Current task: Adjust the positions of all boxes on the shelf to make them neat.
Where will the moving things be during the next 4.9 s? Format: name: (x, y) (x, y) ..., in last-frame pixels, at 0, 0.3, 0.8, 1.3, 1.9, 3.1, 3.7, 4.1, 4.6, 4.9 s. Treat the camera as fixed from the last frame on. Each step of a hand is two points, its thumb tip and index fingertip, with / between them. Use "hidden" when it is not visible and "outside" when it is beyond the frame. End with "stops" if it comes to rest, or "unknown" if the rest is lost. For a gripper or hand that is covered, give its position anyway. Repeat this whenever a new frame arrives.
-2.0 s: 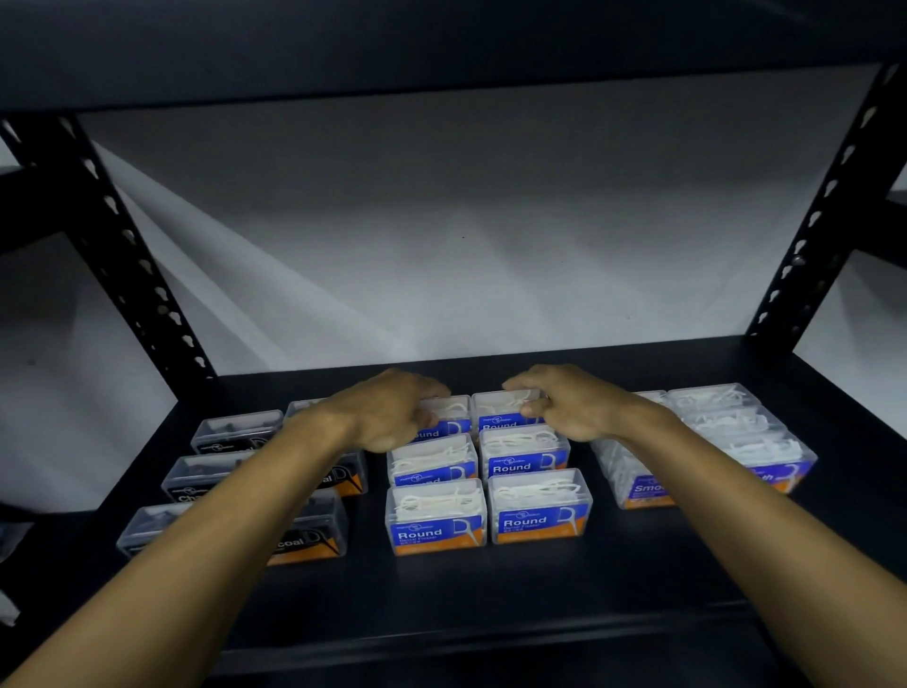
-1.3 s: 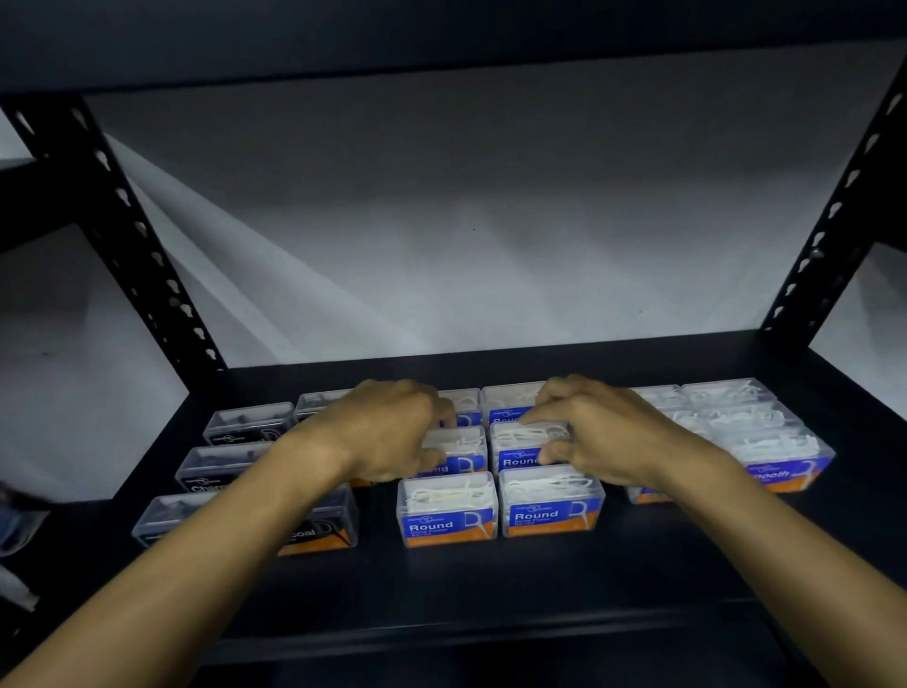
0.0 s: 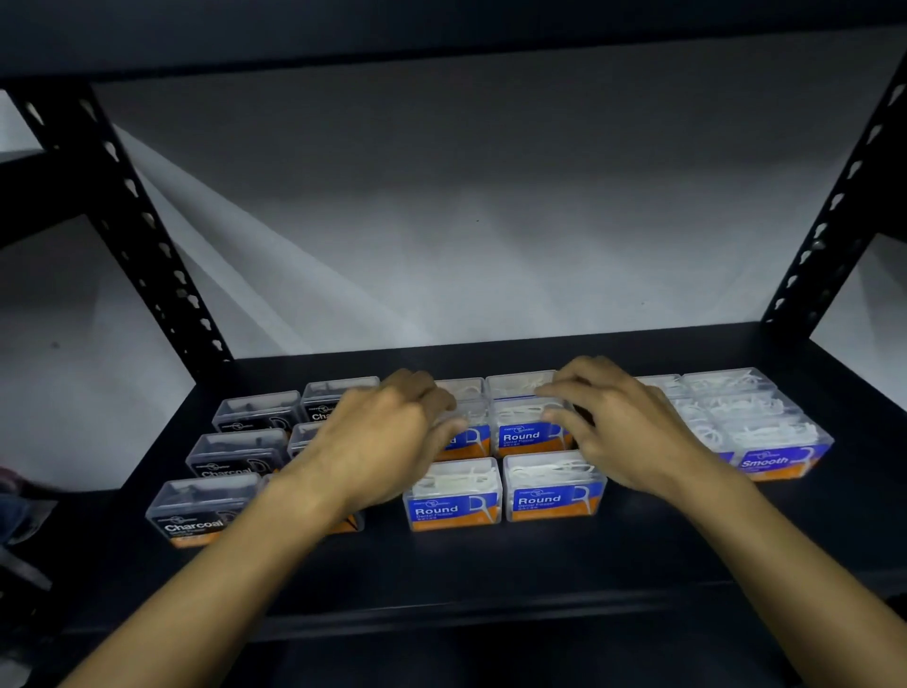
blue Round floss pick box: (453, 495) (460, 492) (456, 471) (455, 459) (456, 457) (455, 456) (456, 455) (458, 458) stops
blue Round floss pick box: (554, 487) (551, 486) (547, 475) (542, 456) (541, 454) (541, 452) (541, 453) (545, 456) (548, 463) (550, 462)
left hand: (471, 418)/(457, 395) (467, 534)/(457, 460) (440, 530)/(451, 462) (436, 524)/(449, 452) (441, 522)/(450, 451) (451, 478)/(435, 415) (459, 477)/(446, 410) (462, 481)/(451, 411) (471, 485)/(455, 412) (466, 487)/(447, 411)
right hand: (547, 407)/(536, 381) (531, 509)/(549, 457) (549, 510)/(552, 457) (543, 489)/(548, 436) (543, 491)/(553, 430) (543, 468)/(552, 386) (538, 474)/(548, 391) (538, 476)/(548, 392) (545, 481)/(561, 408) (547, 482)/(561, 407)

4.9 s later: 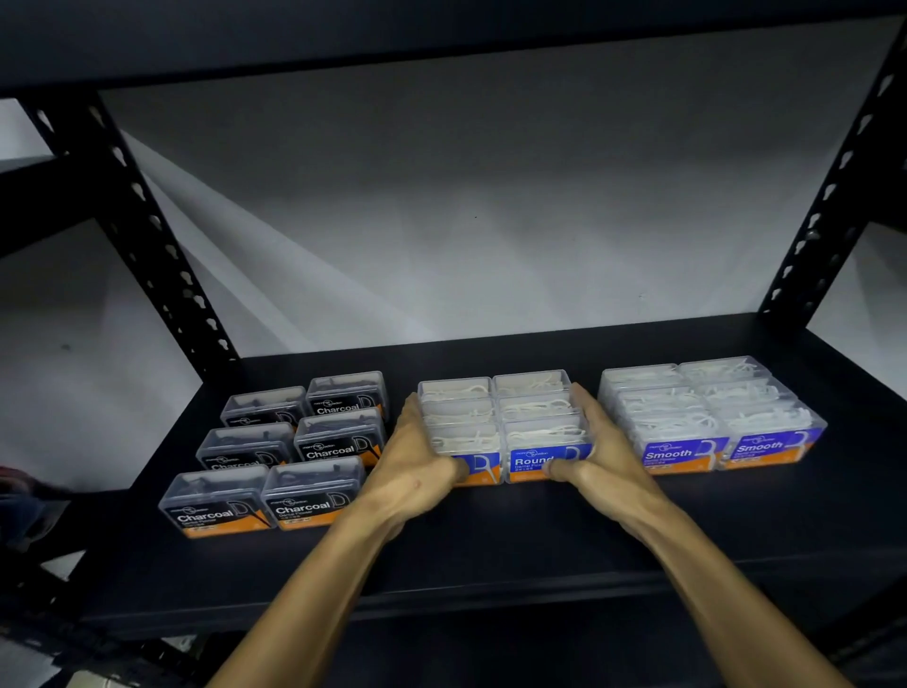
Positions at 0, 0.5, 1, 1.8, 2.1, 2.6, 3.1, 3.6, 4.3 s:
blue Round floss pick box: (459, 416) (440, 416) stops
black Charcoal floss pick box: (265, 407) (265, 407) (264, 406) (262, 405) (260, 404) (254, 404) (201, 403) stops
black Charcoal floss pick box: (347, 394) (347, 394) (347, 394) (340, 397) (338, 396) (333, 398) (286, 395) stops
left hand: (467, 475)/(448, 403) (467, 471)/(407, 375) (310, 367)/(305, 343) (259, 401)/(290, 383) (263, 398)/(292, 377) (262, 397)/(289, 361) (242, 447)/(269, 411) (252, 428)/(267, 390) (252, 428)/(263, 395)
right hand: (546, 469)/(559, 396) (541, 462)/(581, 364) (438, 383)/(426, 353) (356, 394)/(347, 371) (355, 393)/(347, 370) (354, 396)/(346, 361) (323, 425)/(319, 393) (333, 434)/(326, 401) (335, 426)/(331, 392)

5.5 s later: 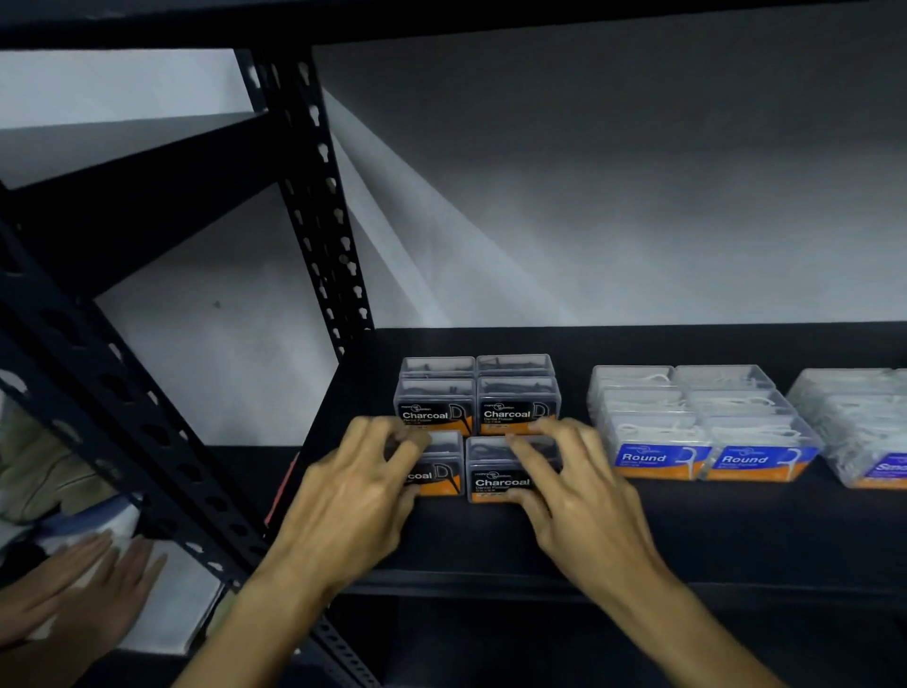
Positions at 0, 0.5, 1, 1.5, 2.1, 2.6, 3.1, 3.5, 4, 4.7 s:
black Charcoal floss pick box: (519, 404) (519, 404) (519, 404) (519, 404) (519, 404) (519, 404) (515, 387) (514, 385) (514, 389) (515, 395)
black Charcoal floss pick box: (424, 467) (433, 436) (433, 432) (433, 432) (433, 431) (431, 431) (431, 432) (431, 430) (430, 431) (429, 438)
black Charcoal floss pick box: (510, 470) (516, 451) (517, 437) (516, 433) (516, 432) (518, 432) (519, 432) (519, 430) (518, 432) (518, 438)
left hand: (412, 509)/(419, 446) (421, 475)/(431, 419) (424, 468)/(433, 413) (431, 468)/(433, 413) (435, 469)/(433, 411) (439, 454)/(382, 361) (433, 456)/(415, 372) (431, 455)/(416, 373) (430, 461)/(417, 375) (429, 463)/(411, 377)
right hand: (510, 501)/(513, 439) (525, 476)/(522, 431) (522, 465)/(523, 416) (514, 464)/(529, 401) (513, 463)/(527, 397) (509, 447)/(570, 360) (509, 449)/(556, 364) (506, 449)/(531, 369) (504, 451)/(532, 370) (503, 459)/(531, 375)

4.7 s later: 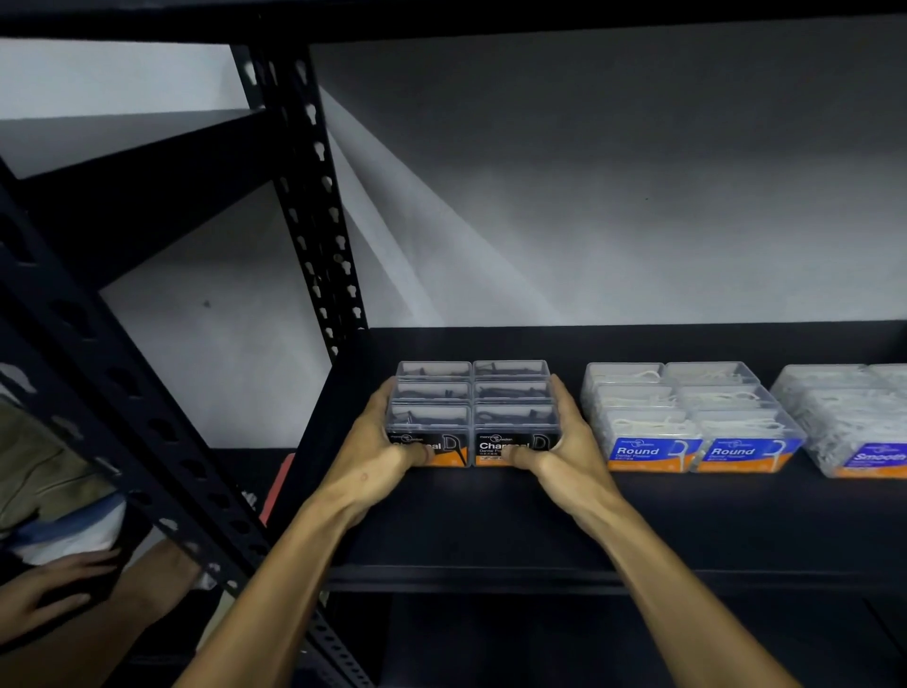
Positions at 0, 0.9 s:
left hand: (428, 460)/(408, 375) (420, 454)/(392, 362)
right hand: (501, 455)/(527, 372) (504, 455)/(554, 357)

